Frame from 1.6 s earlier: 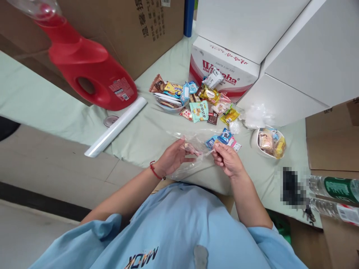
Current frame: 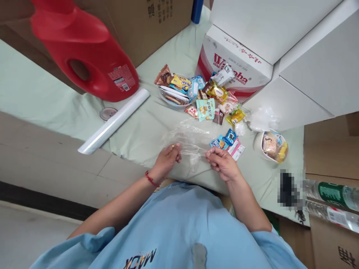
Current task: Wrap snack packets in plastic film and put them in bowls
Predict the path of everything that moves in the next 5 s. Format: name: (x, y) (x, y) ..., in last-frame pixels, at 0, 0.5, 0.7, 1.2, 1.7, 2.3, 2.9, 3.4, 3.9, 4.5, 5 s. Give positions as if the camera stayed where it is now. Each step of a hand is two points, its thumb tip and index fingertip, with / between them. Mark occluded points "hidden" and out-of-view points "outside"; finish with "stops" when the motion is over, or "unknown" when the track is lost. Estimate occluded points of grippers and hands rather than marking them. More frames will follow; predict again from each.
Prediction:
clear plastic film sheet: (191, 143) (198, 141) (202, 146) (207, 148) (212, 148) (203, 148) (186, 146) (198, 144) (205, 159) (195, 160) (197, 157)
left hand: (184, 144)/(179, 157) (178, 138)/(174, 156) (185, 141)/(190, 159) (207, 161)/(200, 167) (205, 155)/(202, 161) (187, 148)/(180, 157) (158, 144)/(156, 152) (190, 136)/(180, 140) (186, 143)/(184, 149) (175, 139)/(173, 149) (184, 130)/(181, 134)
right hand: (206, 155)/(209, 157) (220, 159)/(221, 158) (215, 165)/(218, 166) (219, 163)/(216, 164) (221, 162)/(218, 164) (228, 159)/(226, 160) (213, 161)/(214, 165) (214, 164)/(211, 166) (232, 167)/(219, 161) (221, 149)/(218, 155) (221, 155)/(218, 152)

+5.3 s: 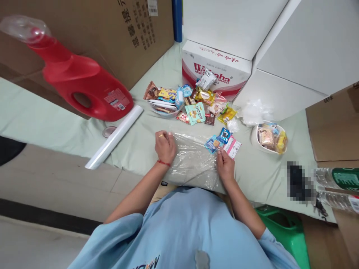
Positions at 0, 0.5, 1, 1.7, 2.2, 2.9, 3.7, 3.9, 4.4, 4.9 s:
white snack packet: (206, 80) (206, 80) (206, 80) (206, 80) (205, 80) (201, 146) (196, 153) (196, 159) stops
red snack packet: (183, 118) (183, 118) (183, 118) (183, 118) (183, 118) (183, 118) (183, 118) (183, 118) (182, 118) (201, 153)
left hand: (169, 134)/(168, 133) (183, 147)/(182, 136) (181, 145)/(179, 134) (178, 146)/(181, 136) stops
right hand: (218, 153)/(216, 148) (221, 151)/(216, 153) (224, 143)/(224, 143) (220, 177)/(214, 174) (208, 78)/(217, 72) (206, 141)/(208, 141) (195, 163)/(195, 147) (193, 151)/(193, 141) (181, 119)/(184, 117) (199, 147)/(194, 145)

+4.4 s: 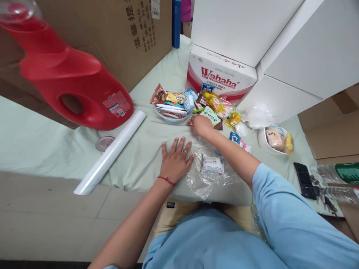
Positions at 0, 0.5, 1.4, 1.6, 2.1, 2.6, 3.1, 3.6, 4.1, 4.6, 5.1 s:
clear plastic film sheet: (209, 170) (209, 170) (209, 170) (209, 170) (209, 170) (206, 168) (210, 172) (216, 165) (214, 162) stops
red snack packet: (191, 123) (222, 160) (212, 166) (212, 167) (213, 170) (217, 177) (220, 168) (221, 168) (221, 168) (221, 168) (217, 167)
right hand: (191, 125)/(192, 123) (218, 154)/(210, 152) (213, 172)/(208, 157) (213, 172)/(207, 158) (211, 182)/(207, 159) (217, 181)/(212, 169) (220, 165)/(217, 165) (214, 163)/(214, 160) (216, 151)/(209, 157) (214, 157)/(213, 160) (220, 152)/(217, 154)

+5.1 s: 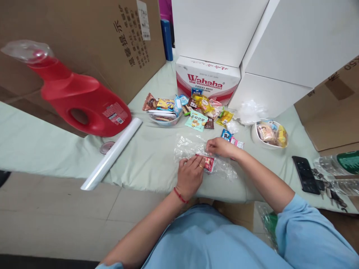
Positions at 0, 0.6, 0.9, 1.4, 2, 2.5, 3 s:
clear plastic film sheet: (203, 157) (205, 157) (204, 161) (198, 159) (196, 159) (204, 158) (206, 162)
left hand: (202, 165)/(207, 159) (202, 166)/(206, 160) (202, 165)/(204, 161) (190, 160)/(194, 156) (184, 150)/(181, 154) (201, 166)/(204, 164) (202, 174)/(209, 164)
right hand: (210, 149)/(208, 151) (208, 144)/(208, 145) (209, 153)/(207, 154) (205, 171)/(196, 164) (204, 169)/(194, 165) (202, 170)/(196, 171) (219, 160)/(220, 159)

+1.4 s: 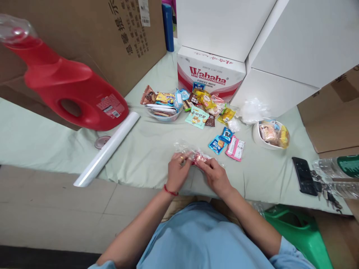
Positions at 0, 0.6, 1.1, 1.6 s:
clear plastic film sheet: (197, 157) (195, 157) (204, 157) (206, 161)
left hand: (190, 158)/(193, 154) (184, 148)/(180, 152) (201, 166)/(205, 163) (201, 173)/(209, 164)
right hand: (205, 170)/(195, 162) (204, 168)/(194, 163) (202, 169)/(195, 170) (219, 159)/(220, 158)

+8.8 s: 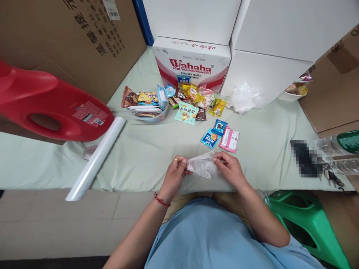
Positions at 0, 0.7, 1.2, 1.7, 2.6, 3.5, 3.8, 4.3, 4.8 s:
crumpled piece of plastic film: (203, 166) (206, 166) (211, 155) (206, 160) (210, 160) (219, 154) (213, 156) (207, 154) (197, 147)
left hand: (187, 157)/(186, 163) (193, 162)/(191, 159) (212, 159)/(210, 161) (180, 149)/(180, 155) (217, 174)/(209, 168) (201, 158)/(201, 160) (210, 167)/(208, 168) (200, 154)/(204, 163) (168, 137)/(169, 145)
right hand: (213, 159)/(214, 161) (223, 157)/(223, 156) (210, 166)/(209, 165) (234, 152)/(232, 153) (233, 143)/(234, 146) (239, 160)/(229, 167) (219, 160)/(216, 160) (211, 160)/(210, 164) (225, 138)/(229, 141)

